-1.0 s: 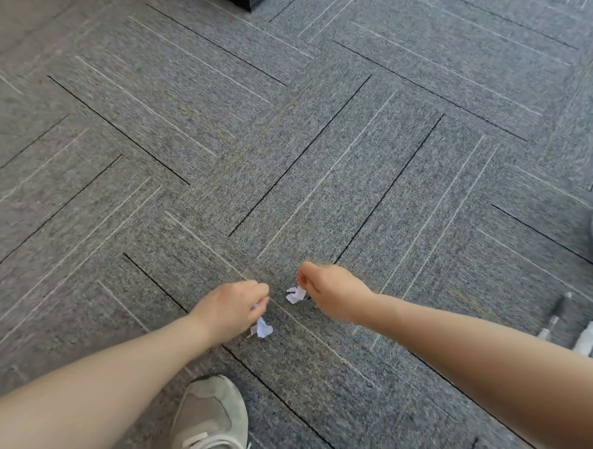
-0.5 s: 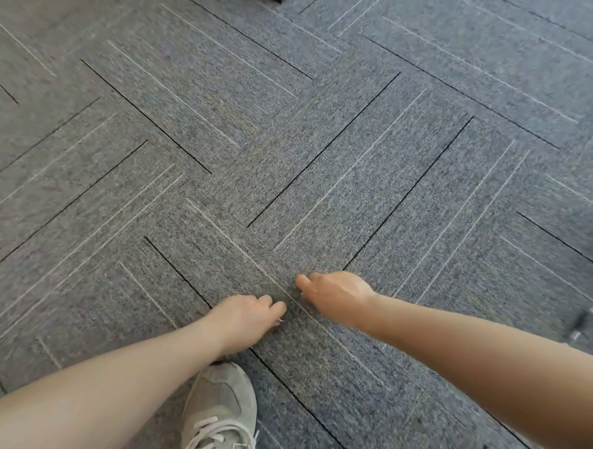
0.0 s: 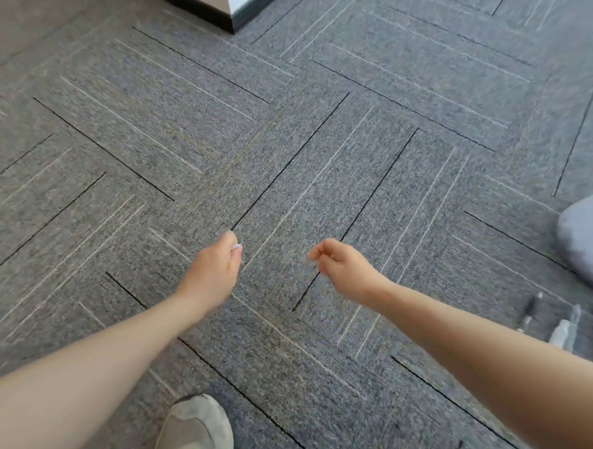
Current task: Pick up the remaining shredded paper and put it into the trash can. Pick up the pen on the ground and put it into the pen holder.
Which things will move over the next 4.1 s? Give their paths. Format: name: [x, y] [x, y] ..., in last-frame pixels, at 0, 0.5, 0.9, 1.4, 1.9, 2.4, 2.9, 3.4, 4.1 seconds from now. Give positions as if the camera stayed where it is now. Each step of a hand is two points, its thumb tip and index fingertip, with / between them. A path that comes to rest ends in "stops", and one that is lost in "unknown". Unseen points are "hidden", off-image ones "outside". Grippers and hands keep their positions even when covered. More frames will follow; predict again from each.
white paper scrap: [237, 247] outside hidden hidden hidden hidden hidden hidden hidden
white and black pens: [547, 329] [547, 329] [547, 329] [547, 329] [552, 355] [537, 319] outside hidden hidden
pink and light blue pens: [573, 326] [573, 326] [573, 326] [573, 326] [586, 329] outside hidden hidden hidden
left hand: [238, 245]/[231, 259] outside outside [576, 291]/[553, 281] [572, 345]/[543, 298] [530, 320]/[516, 308] outside unknown
right hand: [326, 259]/[313, 265] outside outside outside [585, 317]/outside outside unknown

